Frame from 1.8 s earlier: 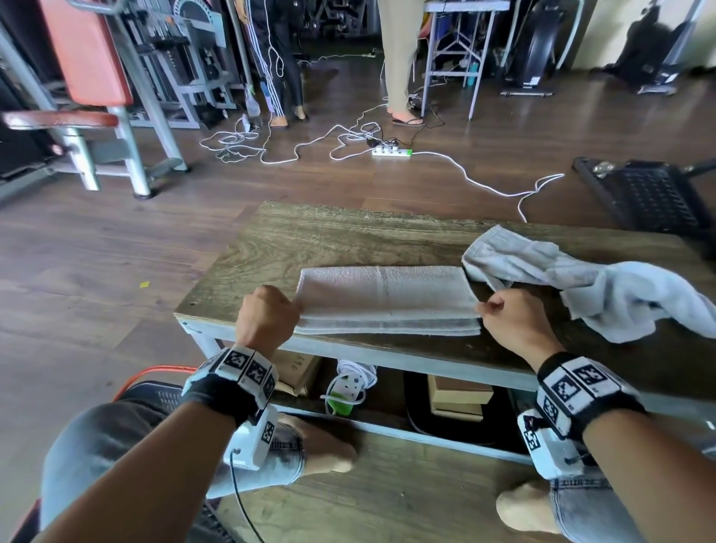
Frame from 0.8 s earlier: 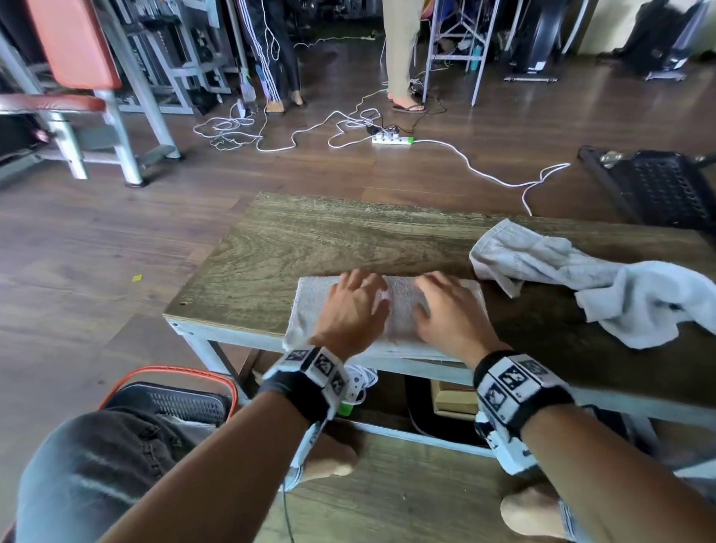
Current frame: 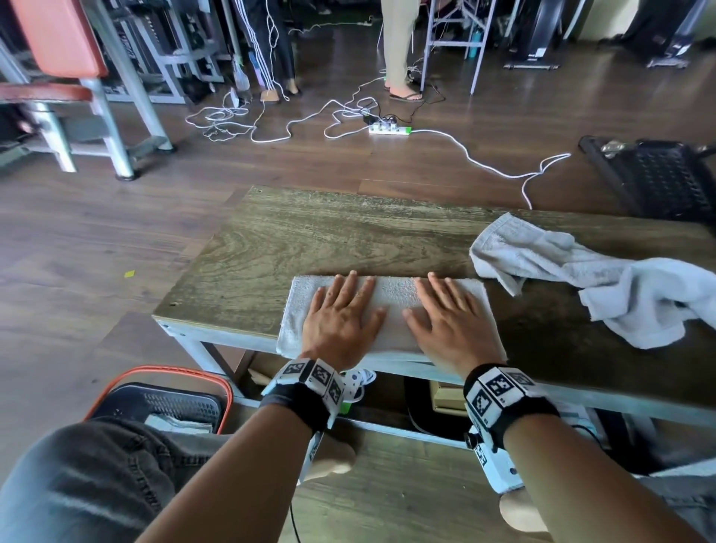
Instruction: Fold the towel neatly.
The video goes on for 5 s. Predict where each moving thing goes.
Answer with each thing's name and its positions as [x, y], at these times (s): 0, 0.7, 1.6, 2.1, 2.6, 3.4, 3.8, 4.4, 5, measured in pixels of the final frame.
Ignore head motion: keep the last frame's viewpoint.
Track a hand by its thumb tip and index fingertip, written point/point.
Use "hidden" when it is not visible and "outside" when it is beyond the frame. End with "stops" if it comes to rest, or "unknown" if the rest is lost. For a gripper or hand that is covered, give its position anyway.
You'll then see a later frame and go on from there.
white towel with checkered stripe: [393, 317] [382, 315] [371, 315] [383, 297] [391, 326] [373, 314] [379, 305] [365, 303] [364, 324]
left hand: [383, 307]/[371, 275] [343, 305]/[327, 275] [320, 319]/[308, 325] [312, 299]/[336, 301] [344, 320]/[342, 341] [333, 286]/[328, 263] [371, 309]/[369, 278] [394, 297]/[395, 283] [378, 302]/[370, 262]
right hand: [408, 309]/[420, 275] [418, 312]/[442, 279] [409, 365]/[408, 311] [393, 348]/[384, 340] [419, 318]/[418, 330] [417, 307]/[422, 302] [413, 319]/[414, 331] [418, 317]/[411, 312] [369, 286]/[384, 269]

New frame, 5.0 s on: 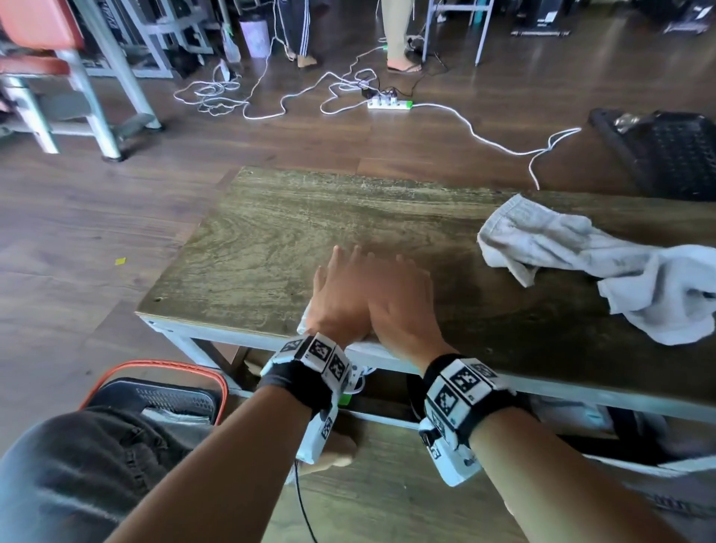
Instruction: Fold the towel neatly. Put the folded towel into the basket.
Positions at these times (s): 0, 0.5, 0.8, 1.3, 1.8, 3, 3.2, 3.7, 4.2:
white towel with checkered stripe: [364, 319] [372, 300] [371, 301] [366, 300] [368, 303] [372, 327] [372, 329] [346, 312] [183, 323]
left hand: [379, 295]/[370, 251] [360, 278]/[364, 249] [357, 275]/[357, 247] [337, 275]/[331, 245] [343, 278]/[344, 249] [334, 302]/[318, 311] [348, 304]/[333, 305] [299, 303]/[286, 287] [48, 314]/[51, 322]
right hand: [369, 279]/[385, 259] [371, 295]/[397, 259] [374, 295]/[403, 261] [390, 296]/[409, 264] [393, 298]/[411, 265] [400, 319]/[425, 282] [415, 326]/[440, 314] [408, 269]/[425, 284] [202, 281]/[225, 292]

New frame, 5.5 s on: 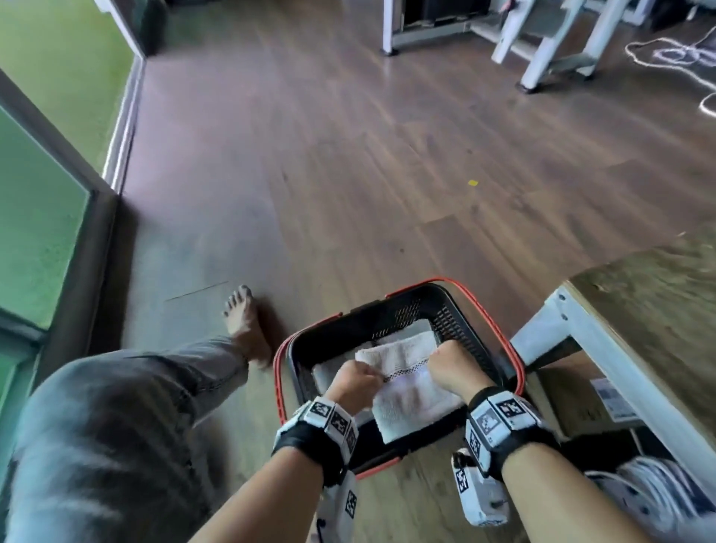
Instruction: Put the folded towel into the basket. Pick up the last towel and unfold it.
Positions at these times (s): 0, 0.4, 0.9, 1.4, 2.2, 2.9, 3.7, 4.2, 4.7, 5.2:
white towel with checkered stripe: [405, 384] [413, 358] [410, 356] [420, 356] [420, 356] [420, 356] hidden hidden hidden hidden
left hand: [372, 387]/[382, 388] [394, 361]/[399, 356] [394, 361]/[394, 352] [391, 408]/[381, 406] [405, 339]/[399, 352] [514, 322]/[505, 339] outside outside outside unknown
right hand: [439, 363]/[433, 368] [434, 340]/[429, 345] [432, 352]/[432, 344] [405, 393]/[402, 405] [437, 286]/[438, 283] [591, 282]/[596, 333] outside unknown

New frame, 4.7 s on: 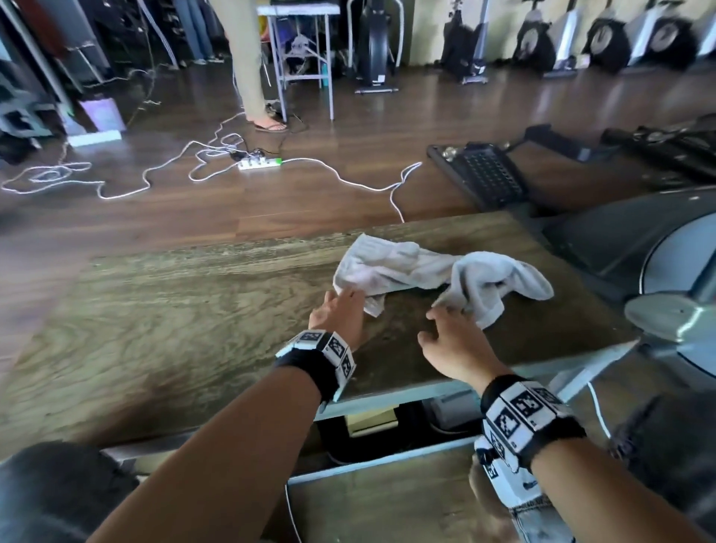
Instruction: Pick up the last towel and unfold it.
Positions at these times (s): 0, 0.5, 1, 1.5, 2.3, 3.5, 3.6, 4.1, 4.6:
white towel with checkered stripe: [445, 273] [453, 292] [411, 303] [380, 317] [386, 324] [310, 239] [298, 205] [292, 185] [301, 209]
left hand: [367, 327]/[363, 301] [397, 305]/[388, 313] [342, 349]/[345, 303] [281, 299]/[289, 295] [322, 300]/[328, 308] [275, 217]/[265, 234] [237, 175]/[239, 191] [206, 161]/[217, 167] [220, 198]/[228, 203]
right hand: [423, 332]/[430, 316] [378, 351]/[387, 315] [354, 309]/[346, 310] [374, 314]/[386, 283] [422, 318]/[416, 316] [357, 209]/[351, 216] [365, 159]/[358, 164] [361, 146]/[358, 145] [379, 187]/[376, 187]

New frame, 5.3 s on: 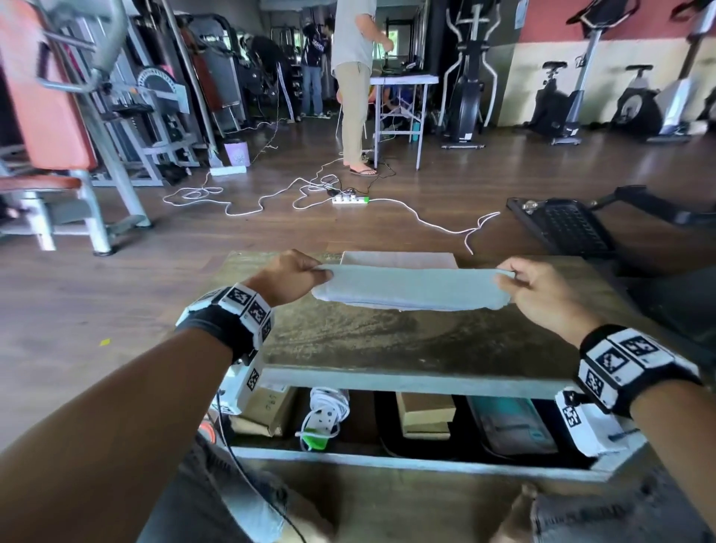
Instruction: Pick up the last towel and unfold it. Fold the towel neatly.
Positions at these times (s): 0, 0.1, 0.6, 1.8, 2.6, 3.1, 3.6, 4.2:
white towel with checkered stripe: [405, 284] [409, 300] [406, 355] [405, 338] [402, 326] stops
left hand: [328, 275]/[320, 291] [326, 287]/[328, 296] [322, 313]/[326, 318] [360, 283]/[353, 285] [338, 274]/[340, 275] [327, 258]/[325, 256] [323, 248]/[320, 249] [310, 254]/[317, 254]
right hand: [496, 279]/[493, 285] [503, 289]/[499, 295] [490, 306]/[486, 314] [460, 292]/[462, 296] [468, 280]/[466, 290] [490, 263]/[485, 272] [494, 249]/[488, 260] [484, 255]/[478, 254]

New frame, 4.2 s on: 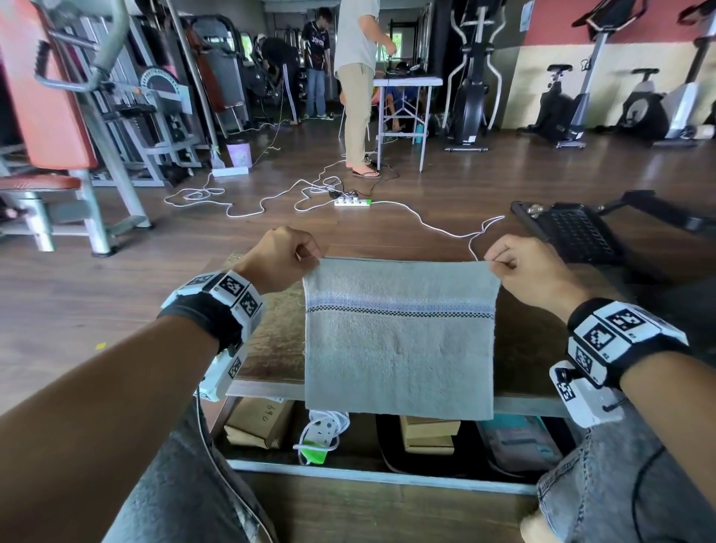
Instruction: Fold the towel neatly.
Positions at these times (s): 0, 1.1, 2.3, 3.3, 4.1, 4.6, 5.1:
white towel with checkered stripe: [401, 338] [399, 339] [392, 241] [380, 330] [382, 306] [388, 339] [388, 340]
left hand: [310, 262]/[317, 263] [309, 264]/[312, 263] [289, 221]/[296, 225] [307, 293]/[310, 297] [313, 273]/[312, 274] [306, 349]/[305, 339] [310, 357]/[301, 369]
right hand: [494, 265]/[487, 265] [499, 265]/[482, 273] [500, 215]/[492, 217] [446, 294]/[440, 301] [456, 273]/[451, 278] [471, 345]/[466, 341] [467, 347]/[478, 365]

